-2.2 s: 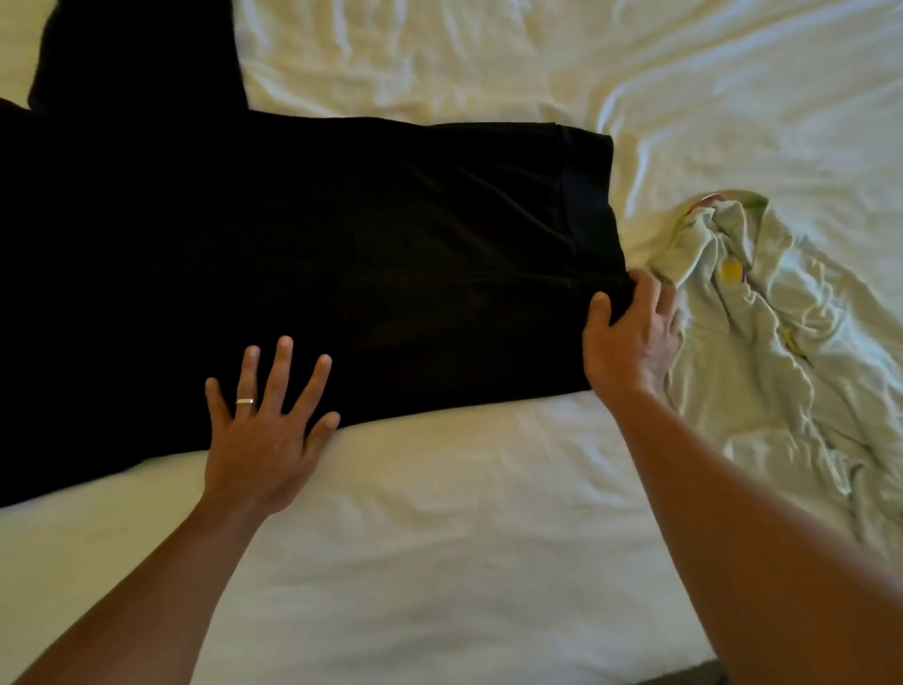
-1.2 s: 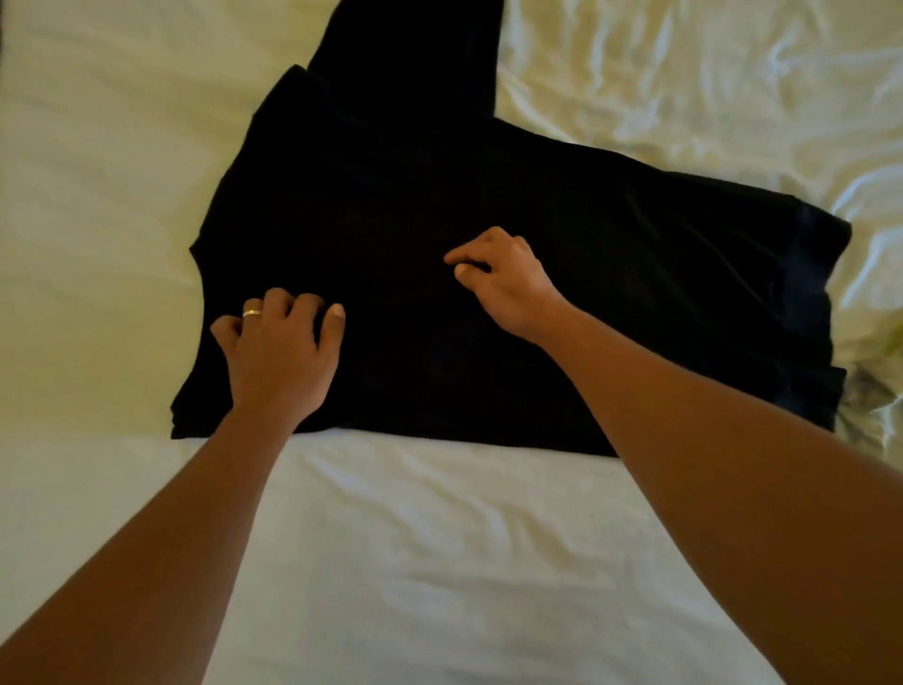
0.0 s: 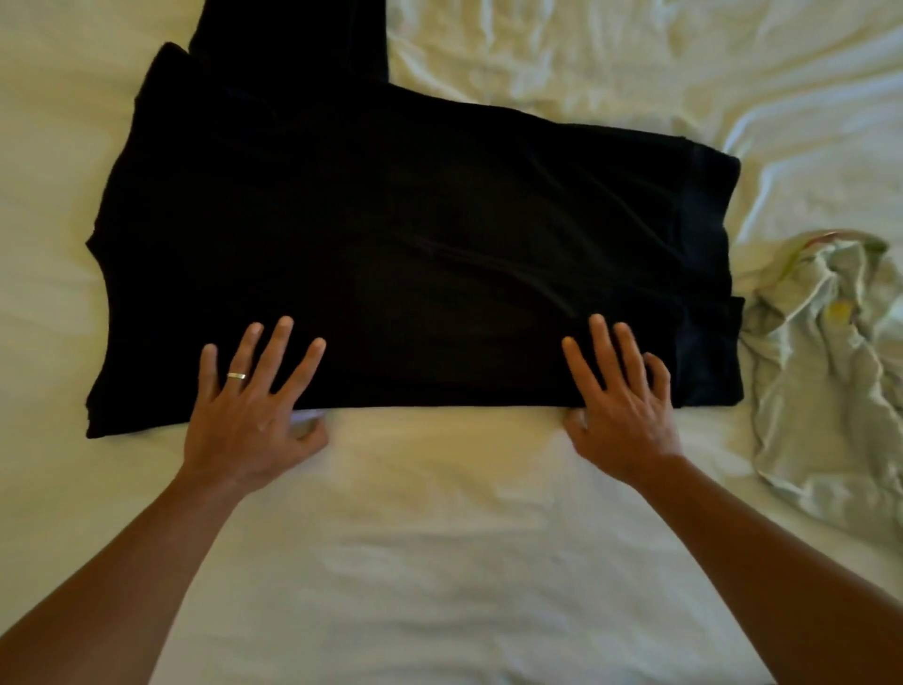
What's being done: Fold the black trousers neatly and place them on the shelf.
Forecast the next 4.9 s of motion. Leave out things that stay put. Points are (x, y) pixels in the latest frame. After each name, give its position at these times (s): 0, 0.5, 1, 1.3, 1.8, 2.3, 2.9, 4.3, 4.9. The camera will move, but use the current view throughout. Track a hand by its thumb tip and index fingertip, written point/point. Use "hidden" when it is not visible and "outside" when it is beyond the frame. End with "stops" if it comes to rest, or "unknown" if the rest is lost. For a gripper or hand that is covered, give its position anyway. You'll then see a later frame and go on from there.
black sweatshirt with CONVERGENCE print: (395, 254) (407, 260) (424, 421) (413, 422) (414, 421) (408, 410) (415, 462) (404, 471) (400, 470)
left hand: (325, 425)/(313, 346) (224, 419)/(300, 345) (204, 624)/(300, 521) (333, 586)/(315, 525) (392, 329)/(385, 293) (364, 269)/(362, 251) (350, 377)/(340, 371) (475, 441)/(444, 383) (313, 509)/(277, 449)
right hand: (582, 416)/(579, 343) (631, 397)/(614, 333) (663, 551)/(630, 480) (629, 547)/(619, 481) (666, 314)/(652, 290) (675, 296)/(664, 260) (726, 398)/(717, 367) (604, 419)/(610, 360) (489, 364)/(505, 331)

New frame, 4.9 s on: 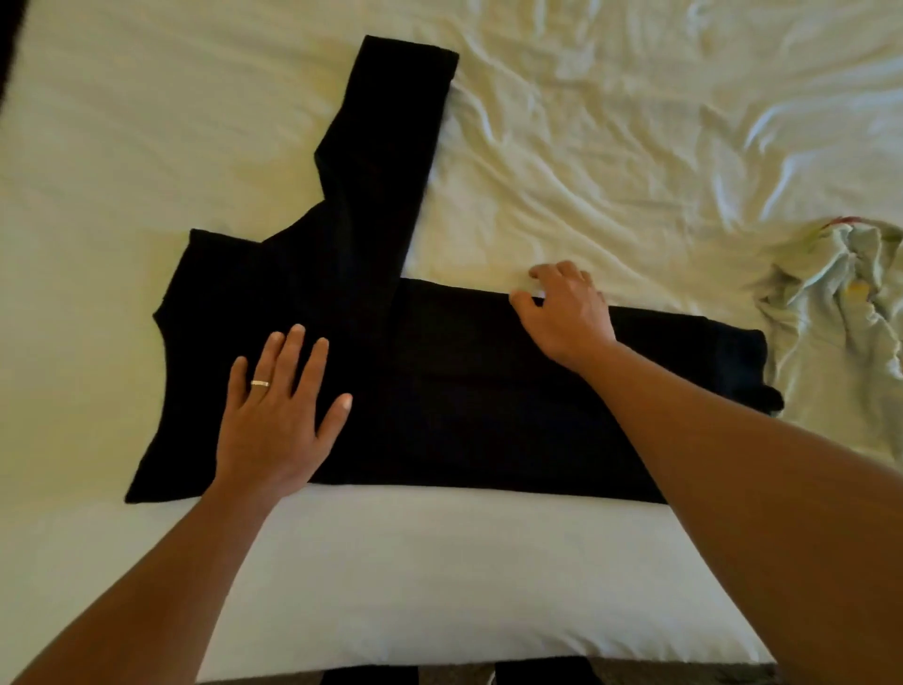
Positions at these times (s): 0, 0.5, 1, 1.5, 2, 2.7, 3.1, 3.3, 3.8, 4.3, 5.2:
black sweatshirt with CONVERGENCE print: (423, 381) (394, 376) (403, 380) (423, 397) (396, 407) (385, 411) (397, 412) (372, 420) (380, 396) (404, 387) (383, 391)
left hand: (342, 400)/(315, 348) (263, 428)/(244, 372) (218, 432)/(202, 377) (191, 447)/(184, 369) (197, 449)/(189, 373) (215, 500)/(219, 492) (209, 553)/(209, 569) (149, 448)/(153, 459) (167, 357)/(182, 330) (204, 248)/(192, 248) (247, 337)/(244, 283)
right hand: (515, 291)/(532, 271) (347, 181)/(358, 173) (283, 284)/(311, 303) (257, 492)/(273, 467) outside (327, 504)/(344, 528) (343, 499)/(369, 492) (232, 465)/(259, 461) (203, 376)/(207, 388) (353, 290)/(365, 285) (222, 514)/(259, 530)

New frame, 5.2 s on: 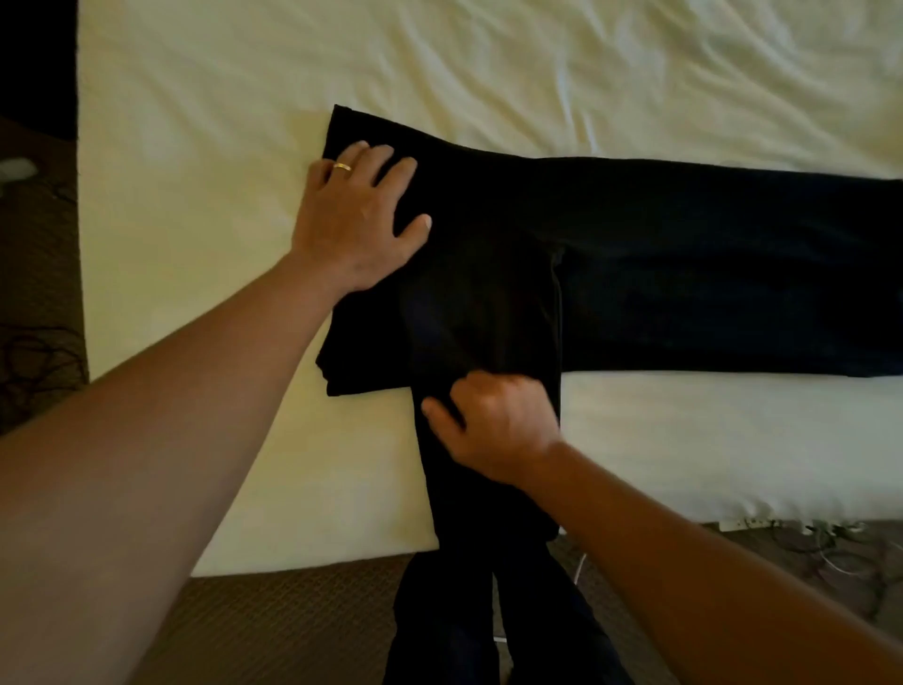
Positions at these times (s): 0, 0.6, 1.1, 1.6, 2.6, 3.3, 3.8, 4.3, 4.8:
black sweatshirt with CONVERGENCE print: (593, 266) (616, 268) (631, 267) (635, 275) (655, 264) (648, 268) (631, 270) (621, 265) (618, 266)
left hand: (426, 219)/(406, 161) (456, 235)/(439, 195) (489, 227)/(439, 197) (508, 240)/(482, 173) (677, 236)/(629, 186) (681, 250)/(633, 192) (639, 268)/(605, 213) (444, 235)/(445, 198) (459, 211)/(422, 180)
right hand: (429, 399)/(465, 412) (588, 342)/(618, 354) (553, 406)/(563, 369) (617, 370)/(609, 351) outside (832, 253)/(850, 206) (735, 266)/(745, 226) (561, 290)/(566, 274) (568, 288)/(561, 274)

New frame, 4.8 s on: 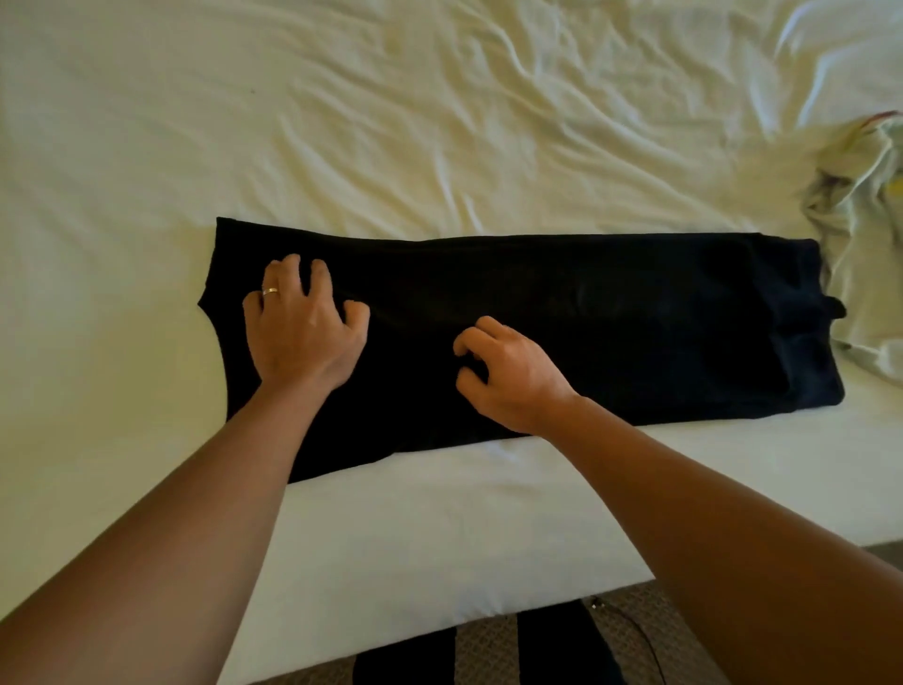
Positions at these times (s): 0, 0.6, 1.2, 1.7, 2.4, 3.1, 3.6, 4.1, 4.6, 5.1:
black sweatshirt with CONVERGENCE print: (508, 336) (493, 343) (549, 335) (515, 338) (433, 335) (365, 348) (370, 345) (375, 349) (373, 352) (338, 225)
left hand: (346, 300)/(314, 271) (518, 328)/(482, 279) (639, 343)/(616, 286) (606, 232)/(646, 273) (394, 317)/(392, 296) (225, 329)/(168, 299) (319, 320)/(277, 272) (349, 297)/(312, 220) (323, 274)/(277, 263) (290, 335)/(277, 292)
right hand: (460, 364)/(456, 348) (689, 321)/(695, 276) (805, 302)/(790, 328) (685, 293)/(690, 271) (567, 320)/(580, 269) (418, 319)/(447, 262) (425, 325)/(446, 259) (454, 281)/(447, 231) (455, 265)/(483, 244) (508, 288)/(502, 249)

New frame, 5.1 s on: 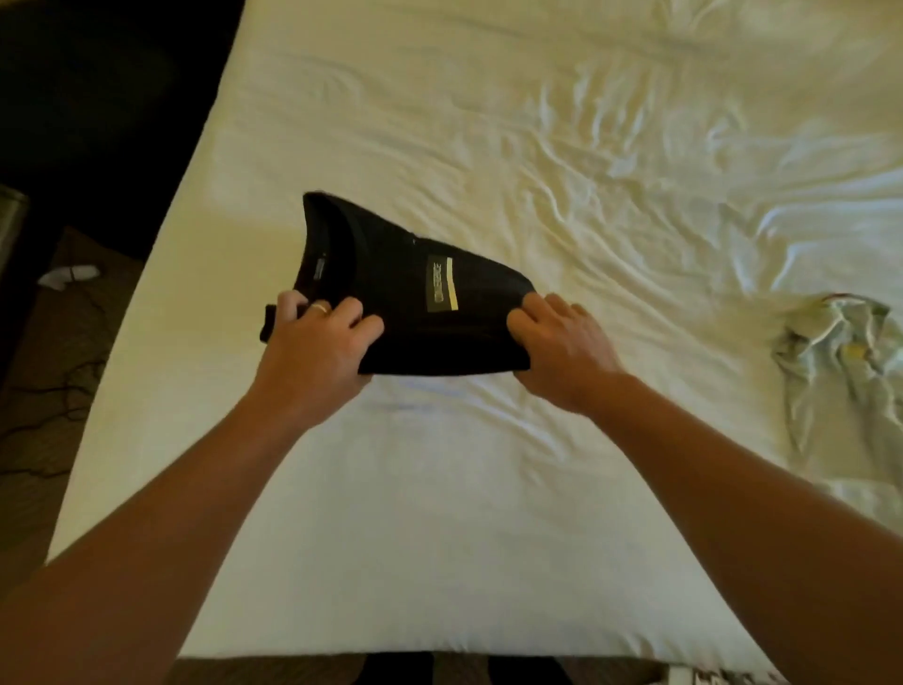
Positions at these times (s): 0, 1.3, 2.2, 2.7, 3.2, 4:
black sweatshirt with CONVERGENCE print: (412, 299) (423, 473) (419, 474) (413, 478) (379, 577) hidden
left hand: (361, 365)/(362, 334) (342, 388)/(308, 385) (321, 445)/(304, 474) (344, 454)/(342, 460) (168, 574)/(206, 550) unknown
right hand: (519, 364)/(519, 336) (476, 417)/(495, 371) (502, 439)/(520, 405) (516, 427)/(526, 442) (567, 425)/(563, 417) unknown

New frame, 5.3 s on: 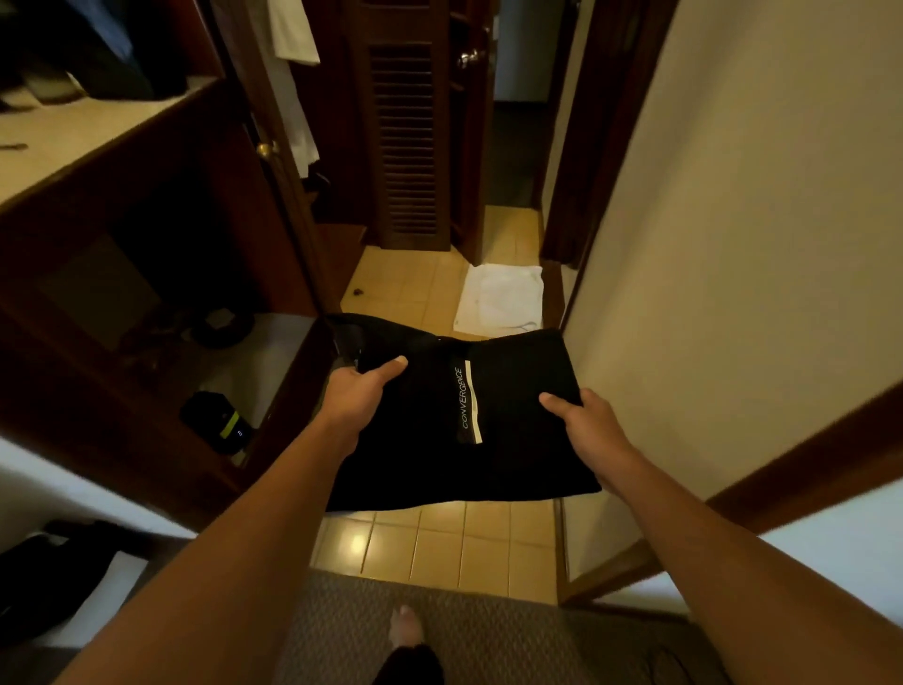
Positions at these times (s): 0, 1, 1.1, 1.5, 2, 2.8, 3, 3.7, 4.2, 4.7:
black sweatshirt with CONVERGENCE print: (459, 418) (416, 173) (415, 165) (405, 123) (356, 95) (274, 122) (275, 158) (252, 206) (234, 217) (236, 222)
left hand: (405, 361)/(399, 366) (383, 132)/(374, 148) (383, 127)/(375, 141) (375, 91)/(365, 108) (323, 75)/(320, 88) (247, 114)/(242, 117) (252, 155)/(246, 156) (228, 202)/(219, 204) (208, 215)/(203, 224) (215, 234)/(194, 236)
right hand: (543, 393)/(547, 389) (460, 153)/(466, 158) (456, 148)/(463, 151) (436, 102)/(440, 107) (378, 73)/(380, 75) (285, 104)/(282, 104) (283, 138)/(280, 138) (260, 185)/(257, 184) (243, 193)/(241, 195) (253, 202)/(251, 201)

